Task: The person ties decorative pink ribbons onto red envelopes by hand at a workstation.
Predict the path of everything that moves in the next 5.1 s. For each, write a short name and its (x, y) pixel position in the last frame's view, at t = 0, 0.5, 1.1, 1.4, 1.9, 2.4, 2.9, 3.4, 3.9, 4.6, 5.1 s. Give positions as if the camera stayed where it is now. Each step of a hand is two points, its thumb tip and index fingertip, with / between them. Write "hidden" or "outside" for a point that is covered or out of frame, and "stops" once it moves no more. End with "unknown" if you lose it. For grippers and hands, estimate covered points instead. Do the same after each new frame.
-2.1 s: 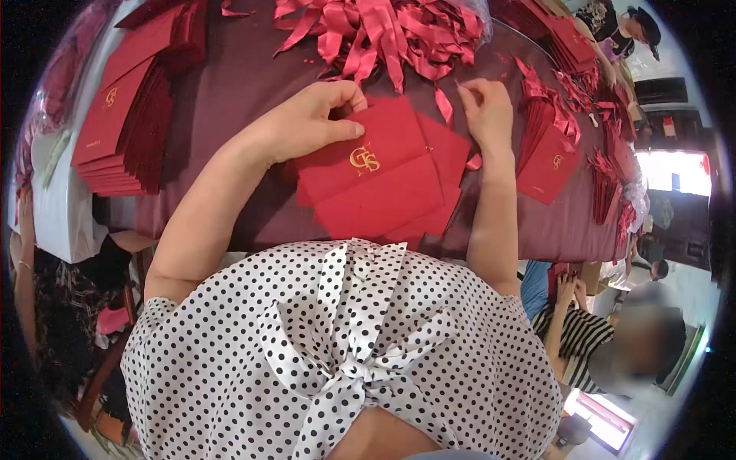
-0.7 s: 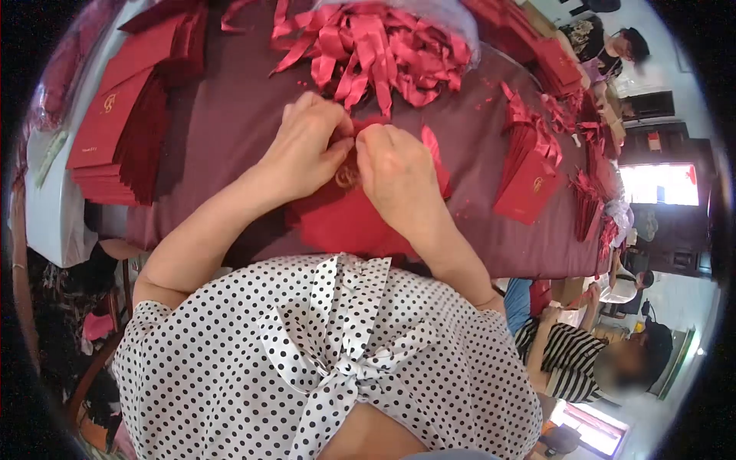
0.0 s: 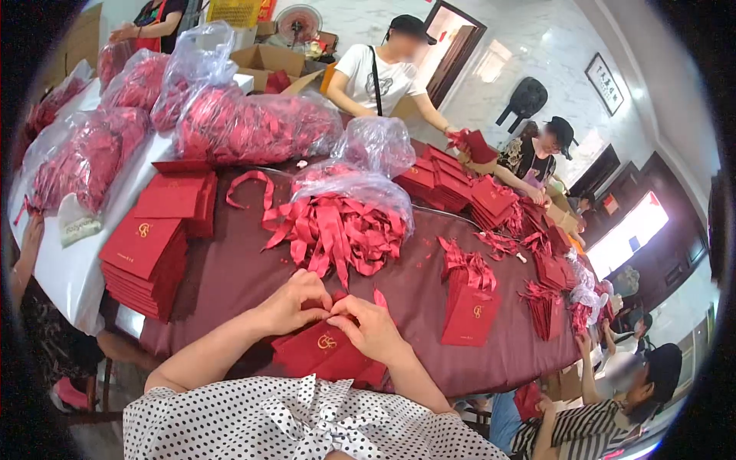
red paper gift bag with gold logo: (327, 348) (329, 343) (331, 336) (328, 328) (328, 333) (338, 336) (338, 335) (334, 336) (333, 337) stops
pink satin ribbon: (378, 299) (327, 302) (342, 299) (376, 306) (385, 302) (338, 290) (337, 292) (334, 294) (334, 294) (339, 302) (342, 308)
left hand: (325, 318)/(325, 307) (297, 290)/(300, 287) (317, 325)/(307, 312) (311, 308)/(298, 297) (315, 307)/(302, 295) (326, 305)/(317, 308) (323, 292)/(325, 298) (326, 298)/(327, 304) (324, 293)/(324, 302) (324, 302)/(316, 307) (315, 330)/(314, 322)
right hand: (331, 320)/(336, 312) (335, 316)/(345, 306) (347, 314)/(357, 296) (408, 336)/(417, 326) (426, 280)/(428, 270) (349, 291)/(344, 286) (348, 294)/(343, 282) (340, 304)/(340, 296) (331, 312)/(331, 305) (326, 311)/(335, 298) (322, 342)/(331, 329)

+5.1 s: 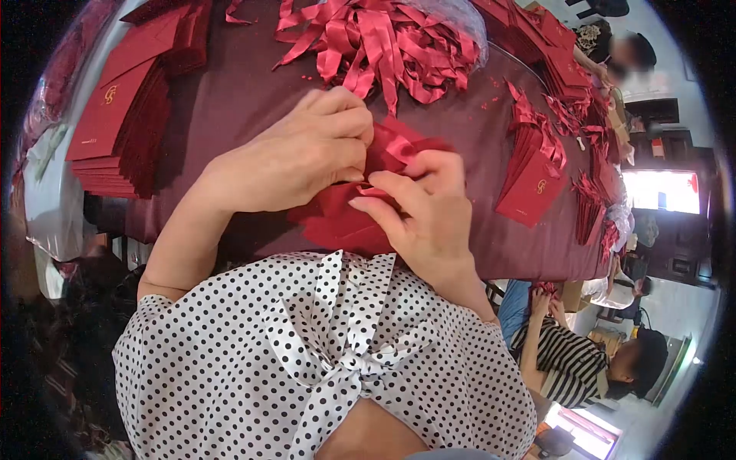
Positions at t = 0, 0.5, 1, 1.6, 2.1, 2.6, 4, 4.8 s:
red paper gift bag with gold logo: (370, 193) (356, 224) (441, 220) (343, 194) (342, 172) (335, 183) (343, 190) (344, 192)
pink satin ribbon: (398, 149) (375, 182) (423, 70) hidden hidden hidden hidden hidden
pink satin ribbon: hidden hidden hidden hidden hidden (420, 78) (382, 102) (397, 112)
left hand: (350, 183)/(350, 171) (376, 148)/(368, 151) (295, 46)/(358, 38) (359, 130)/(338, 121) (343, 107)/(333, 110) (349, 131)/(336, 129) (351, 141)/(352, 134) (356, 140)/(349, 138)
right hand: (360, 202)/(376, 183) (376, 237)/(381, 229) (503, 171)/(494, 157) (395, 95)/(387, 104) (421, 71)/(422, 64) (426, 90)/(426, 82) (376, 138)/(378, 123) (374, 149)/(375, 142)

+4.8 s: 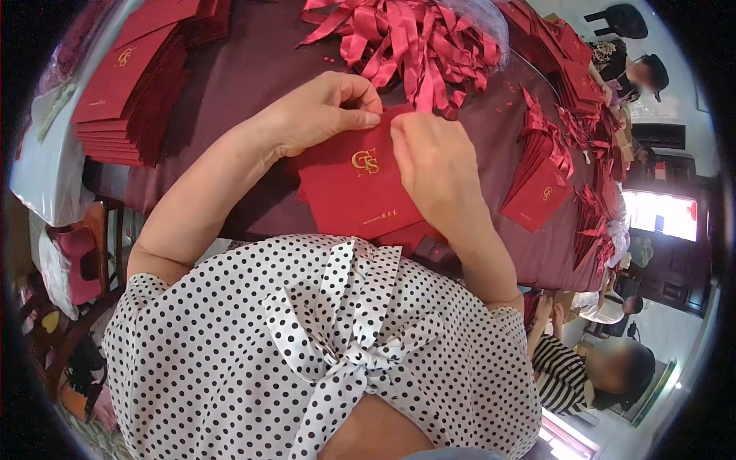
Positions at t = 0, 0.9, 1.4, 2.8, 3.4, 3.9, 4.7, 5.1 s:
red paper gift bag with gold logo: (362, 175) (357, 192) (341, 183) (373, 142) (376, 145) (389, 142) (386, 150) (388, 166)
pink satin ribbon: (424, 101) (430, 108) (407, 127) (455, 145) (438, 147) (441, 125) (384, 80) (393, 85)
left hand: (379, 124)/(373, 122) (378, 138)/(369, 139) (352, 121)/(352, 112) (354, 107)/(347, 87) (354, 99)/(359, 78) (359, 111)/(338, 87) (358, 60)/(346, 68) (378, 113)/(370, 110)
right hand: (397, 135)/(399, 128) (387, 154)/(396, 134) (378, 149)/(391, 126) (542, 203)/(560, 206) (479, 191)/(474, 180) (455, 198)/(455, 190) (404, 94)/(413, 92) (404, 94)/(412, 96)

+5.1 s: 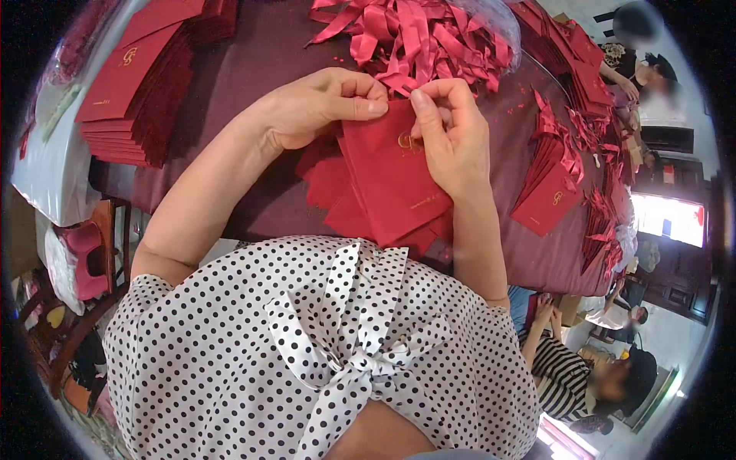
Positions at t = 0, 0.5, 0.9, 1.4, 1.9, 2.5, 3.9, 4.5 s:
red paper gift bag with gold logo: (397, 170) (400, 165) (399, 157) (407, 162) (408, 162) (393, 172) (462, 188) (565, 212)
pink satin ribbon: (403, 87) (401, 85) (404, 84) (446, 101) (447, 99) (408, 159) (436, 175) (594, 177)
left hand: (387, 116)/(378, 113) (384, 93)/(394, 106) (385, 104)/(384, 105) (383, 110)/(369, 109) (383, 118)/(372, 108) (368, 162)/(371, 156) (395, 101)/(413, 90) (409, 192)/(421, 178)
right hand: (413, 97)/(421, 98) (418, 93)/(423, 97) (420, 96)/(423, 98) (400, 123)/(413, 119) (395, 126)/(410, 123) (384, 171)/(403, 143) (442, 240)/(475, 207) (599, 192)/(598, 206)

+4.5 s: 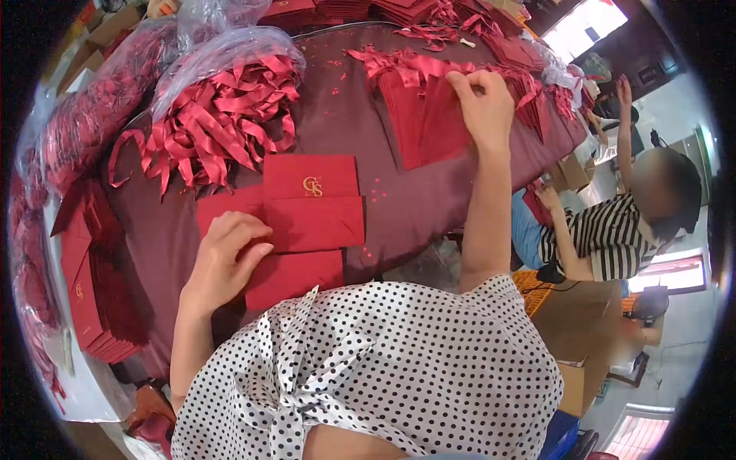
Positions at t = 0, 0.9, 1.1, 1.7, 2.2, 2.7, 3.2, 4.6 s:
red paper gift bag with gold logo: (443, 121) (431, 140) stops
red paper gift bag with gold logo: (313, 204) (287, 233) (251, 244) (210, 235) (227, 237) (219, 249) (216, 260) (220, 261)
pink satin ribbon: (431, 69) (423, 85) stops
pink satin ribbon: hidden hidden hidden (281, 134) (299, 134) (243, 149) (241, 153) (197, 192)
left hand: (266, 250)/(265, 234) (270, 260)/(265, 238) (265, 235)/(251, 212) (186, 205)/(180, 206) (204, 201)/(199, 202) (204, 208)/(200, 208) (200, 221)/(201, 215) (203, 209)/(209, 211)
right hand: (445, 76)/(464, 86) (319, 193)/(323, 163) (273, 205)/(276, 177) (302, 140)/(305, 128) (298, 176)/(299, 162) (221, 196)/(212, 189) (221, 201)/(220, 196) (207, 224)/(206, 201)

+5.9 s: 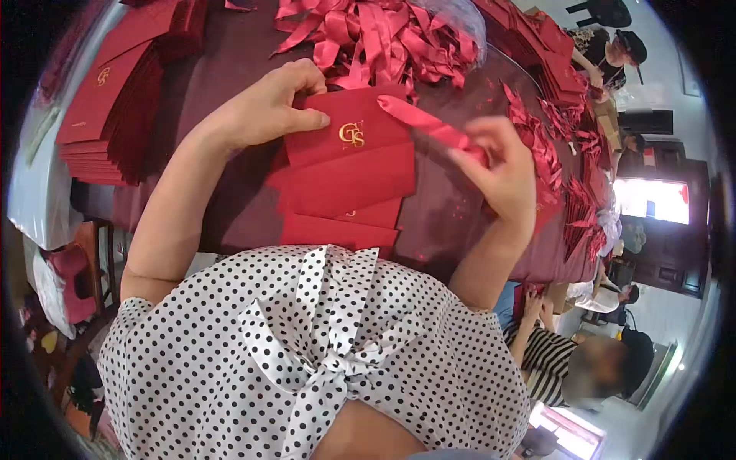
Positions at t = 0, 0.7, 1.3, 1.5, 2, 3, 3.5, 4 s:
red paper gift bag with gold logo: (350, 152) (367, 148) (354, 161) (359, 163) (355, 163) (357, 173) (352, 185) (354, 208)
pink satin ribbon: (431, 125) (416, 117) (368, 95) (364, 96) (368, 94) (383, 112) (369, 119) (350, 149)
left hand: (322, 122)/(313, 101) (352, 123)/(331, 103) (344, 91)/(352, 106) (346, 107)/(348, 112) (346, 90)/(347, 104) (336, 132)/(332, 140) (325, 169)/(324, 160) (345, 96)/(342, 102)
right hand: (453, 153)/(469, 129) (425, 153)/(423, 145) (384, 117)/(382, 108) (379, 116)/(378, 105) (360, 124)/(361, 118) (350, 158)/(365, 137) (346, 168)/(358, 151) (359, 200)/(377, 193)

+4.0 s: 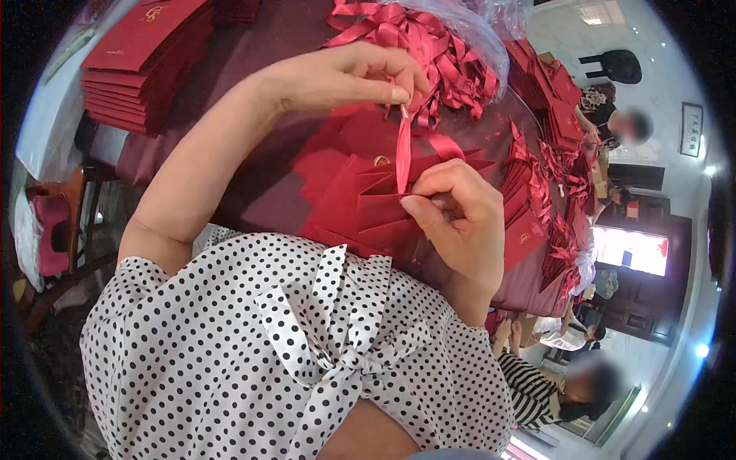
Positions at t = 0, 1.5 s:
pink satin ribbon: (405, 149) (440, 117)
left hand: (413, 103)/(403, 108) (432, 142)/(426, 122)
right hand: (403, 195)/(420, 192) (458, 129)/(427, 113)

